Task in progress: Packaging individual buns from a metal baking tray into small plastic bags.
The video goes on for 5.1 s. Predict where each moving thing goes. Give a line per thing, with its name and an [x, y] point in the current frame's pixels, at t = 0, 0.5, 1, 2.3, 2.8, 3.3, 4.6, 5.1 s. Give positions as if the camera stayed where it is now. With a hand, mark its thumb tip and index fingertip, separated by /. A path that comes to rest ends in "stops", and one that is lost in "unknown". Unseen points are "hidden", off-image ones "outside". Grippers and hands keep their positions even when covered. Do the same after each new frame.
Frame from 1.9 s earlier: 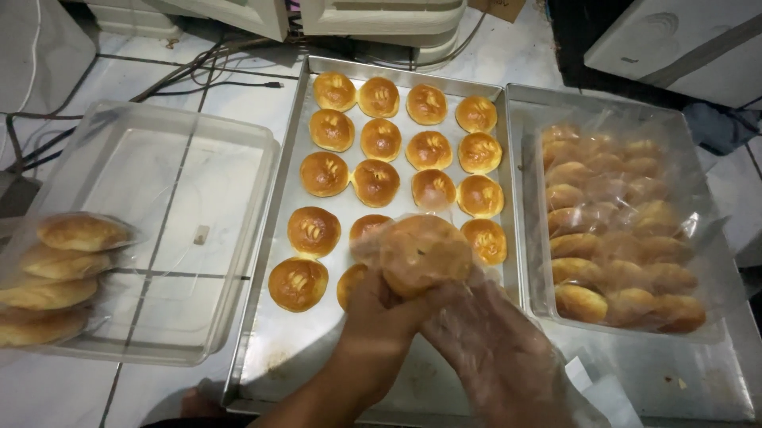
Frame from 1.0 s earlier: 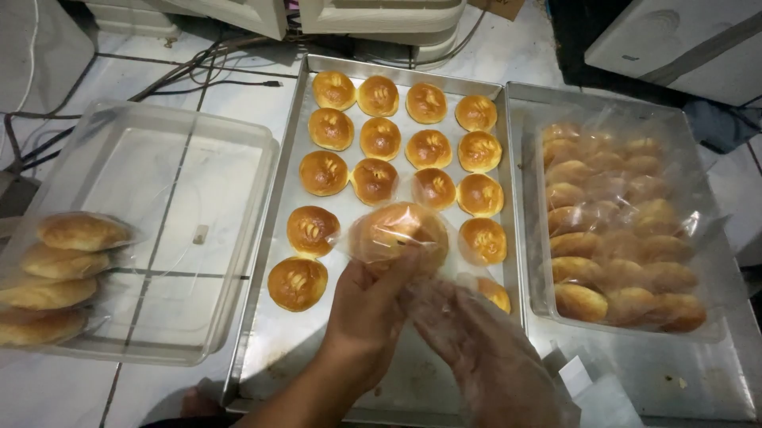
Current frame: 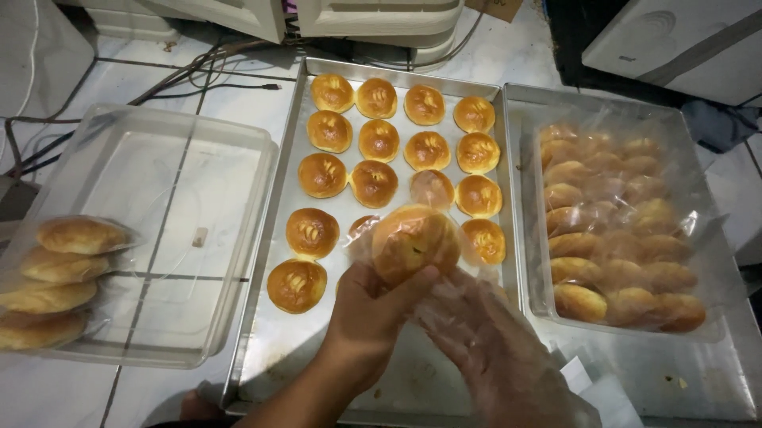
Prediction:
golden round bun: [416, 246] [413, 246] [411, 247] [409, 248] [402, 243] [397, 238] [418, 241] [447, 279]
small clear plastic bag: [418, 243] [416, 244] [414, 244] [413, 247] [409, 244] [405, 243] [434, 242] [460, 277]
left hand: [435, 269]/[437, 260] [435, 270]/[437, 257] [433, 265]/[432, 250] [431, 267]/[433, 256] [426, 259]/[426, 246] [406, 246]/[413, 233] [402, 245]/[414, 235] [430, 273]/[448, 275]
right hand: [481, 273]/[432, 249] [487, 282]/[436, 264] [482, 278]/[427, 257] [471, 268]/[419, 249] [461, 246]/[413, 221] [455, 301]/[414, 283] [499, 292]/[461, 277] [541, 287]/[523, 277]

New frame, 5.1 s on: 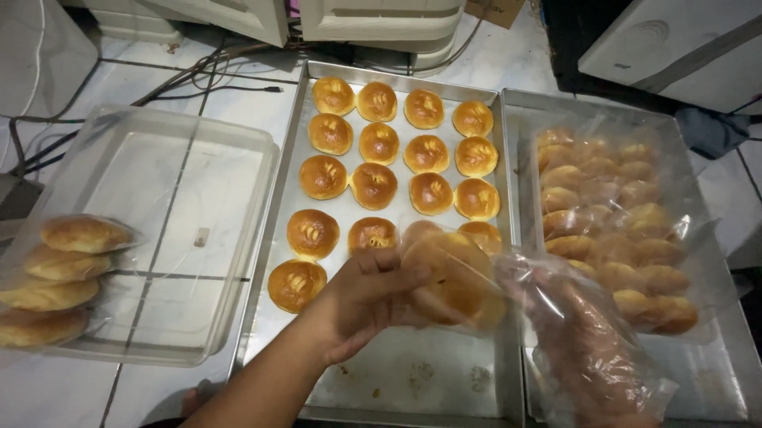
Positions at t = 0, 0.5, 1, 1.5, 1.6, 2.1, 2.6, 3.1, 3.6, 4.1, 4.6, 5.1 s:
golden round bun: [446, 278] [419, 251] [411, 248] [407, 249] [407, 249] [412, 268] [425, 299] [409, 285] [386, 287] [399, 291] [404, 286] [404, 279]
small clear plastic bag: [458, 277] [455, 253] [445, 254] [444, 256] [445, 256] [448, 274] [449, 296] [440, 281] [432, 285] [435, 292] [440, 289] [437, 281]
left hand: [430, 272]/[447, 275] [409, 256]/[417, 239] [411, 258]/[409, 233] [415, 265]/[414, 234] [416, 265]/[411, 231] [421, 291]/[416, 253] [436, 321]/[450, 294] [400, 294]/[427, 248] [361, 284]/[412, 257] [380, 283]/[413, 251] [342, 270]/[418, 262] [352, 274]/[408, 247]
right hand: [538, 287]/[520, 277] [614, 256]/[571, 240] [511, 316]/[516, 267] [520, 311]/[524, 289] [523, 313]/[524, 285] [544, 278]/[562, 231] [539, 279]/[526, 242] [598, 255]/[627, 213] [563, 275]/[548, 246] [563, 350]/[563, 253] [746, 332]/[691, 310] [701, 422]/[647, 330]

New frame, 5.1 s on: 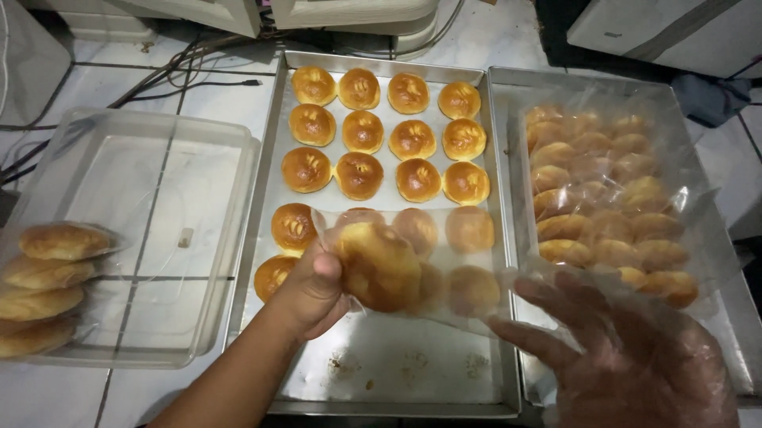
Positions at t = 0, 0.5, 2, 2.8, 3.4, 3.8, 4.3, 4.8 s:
golden round bun: [377, 267] [382, 266] [402, 283] [412, 280] [411, 283] [410, 280] [396, 258] [377, 230]
small clear plastic bag: [412, 267] [412, 267] [424, 280] [424, 272] [417, 279] [416, 276] [416, 263] [413, 234]
left hand: [316, 265]/[385, 234] [334, 271]/[388, 231] [417, 320]/[434, 270] [409, 314]/[428, 266] [418, 319]/[429, 279] [417, 313]/[426, 274] [398, 263]/[411, 242] [369, 233]/[384, 211]
right hand: [677, 405]/[623, 308] [647, 333]/[555, 278] [451, 314]/[432, 286] [456, 286]/[459, 278] [472, 300]/[431, 270] [427, 245]/[391, 212] [491, 236]/[477, 219] [487, 309]/[494, 238]

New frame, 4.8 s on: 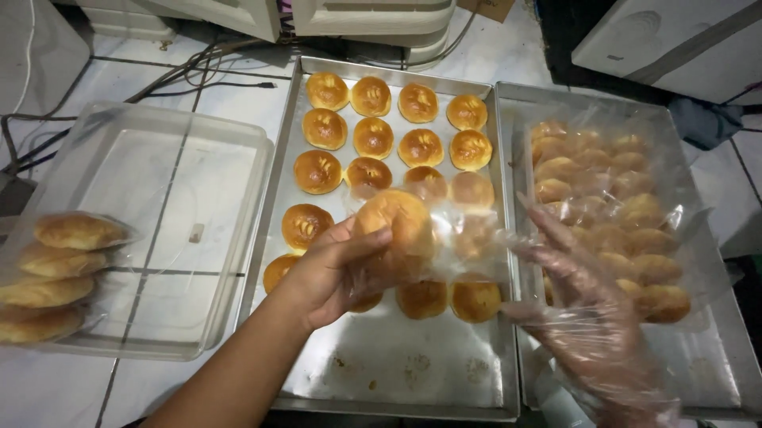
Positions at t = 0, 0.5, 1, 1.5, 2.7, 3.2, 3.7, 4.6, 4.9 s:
golden round bun: [394, 232] [401, 237] [393, 234] [388, 252] [416, 285] [426, 275] [428, 268] [416, 260] [405, 237]
small clear plastic bag: [429, 237] [434, 247] [426, 245] [428, 258] [439, 278] [445, 268] [444, 264] [449, 259] [436, 237]
left hand: [388, 234]/[400, 214] [396, 239]/[405, 219] [384, 234]/[401, 215] [376, 258]/[410, 224] [409, 281]/[436, 250] [412, 245]/[425, 217] [395, 218]/[422, 210] [411, 266]/[420, 234] [399, 249]/[404, 228]
right hand: [501, 310]/[510, 242] [505, 298]/[509, 290] [537, 281]/[563, 218] [533, 351]/[636, 241] [577, 283]/[526, 268] [514, 275]/[523, 264] [520, 268]/[521, 262] [561, 264]/[577, 224] [527, 306]/[529, 263]

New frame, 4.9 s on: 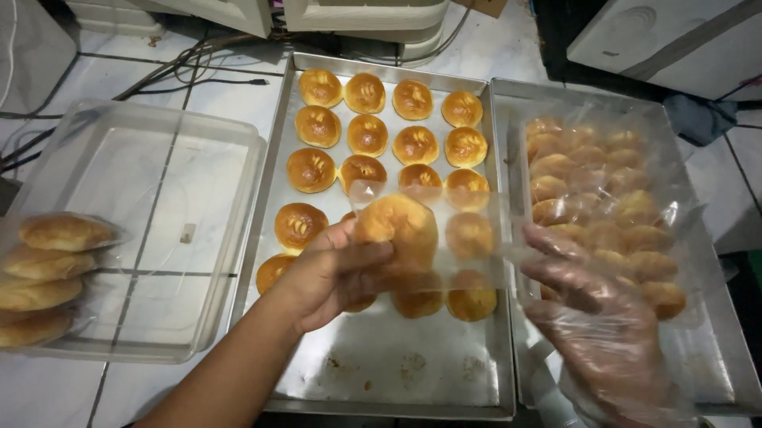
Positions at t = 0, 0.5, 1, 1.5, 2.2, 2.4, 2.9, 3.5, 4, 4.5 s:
golden round bun: [396, 238] [394, 236] [392, 234] [358, 212] [404, 259] [413, 275] [438, 343] [415, 331] [398, 282] [384, 305]
small clear plastic bag: [429, 238] [423, 239] [420, 237] [402, 215] [427, 247] [429, 262] [438, 317] [420, 312] [401, 267] [377, 285]
left hand: [391, 250]/[396, 228] [390, 250]/[399, 217] [384, 239]/[399, 215] [357, 214]/[362, 193] [414, 271]/[403, 235] [419, 286]/[412, 241] [410, 323]/[424, 272] [410, 297]/[413, 276] [376, 245]/[379, 239] [357, 277]/[366, 257]
right hand: [520, 308]/[523, 263] [485, 304]/[482, 291] [489, 303]/[489, 293] [508, 280]/[504, 261] [480, 289]/[472, 274] [490, 282]/[473, 265] [483, 297]/[471, 291] [465, 290]/[466, 274] [428, 285]/[412, 258] [382, 303]/[405, 265]

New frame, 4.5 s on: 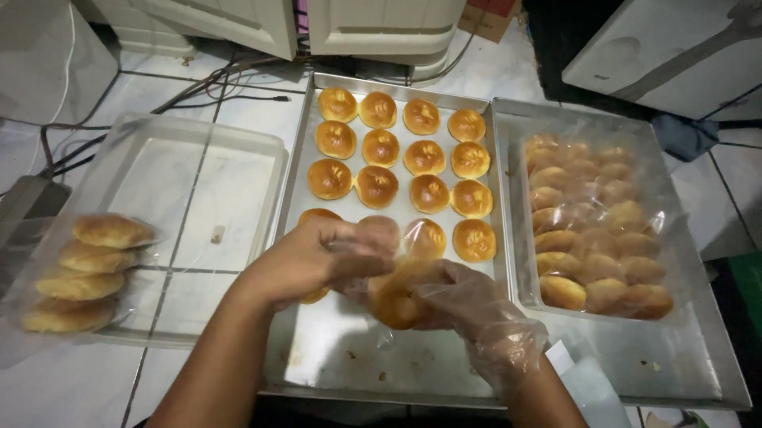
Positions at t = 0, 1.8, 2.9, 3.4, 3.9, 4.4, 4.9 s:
golden round bun: [402, 294] [405, 222] [326, 174] [153, 185] [135, 213] [133, 210] hidden
small clear plastic bag: [396, 276] [388, 219] [312, 184] [151, 190] [130, 215] [128, 214] hidden
left hand: [383, 264]/[388, 250] [370, 215]/[370, 214] [296, 179]/[292, 178] [133, 182]/[110, 201] [95, 199]/[106, 193] [139, 224]/[63, 219] [164, 223]/[153, 203]
right hand: [399, 293]/[418, 261] [434, 260]/[437, 261] [457, 243]/[457, 244] [469, 245]/[457, 248] [454, 250]/[450, 256] stops

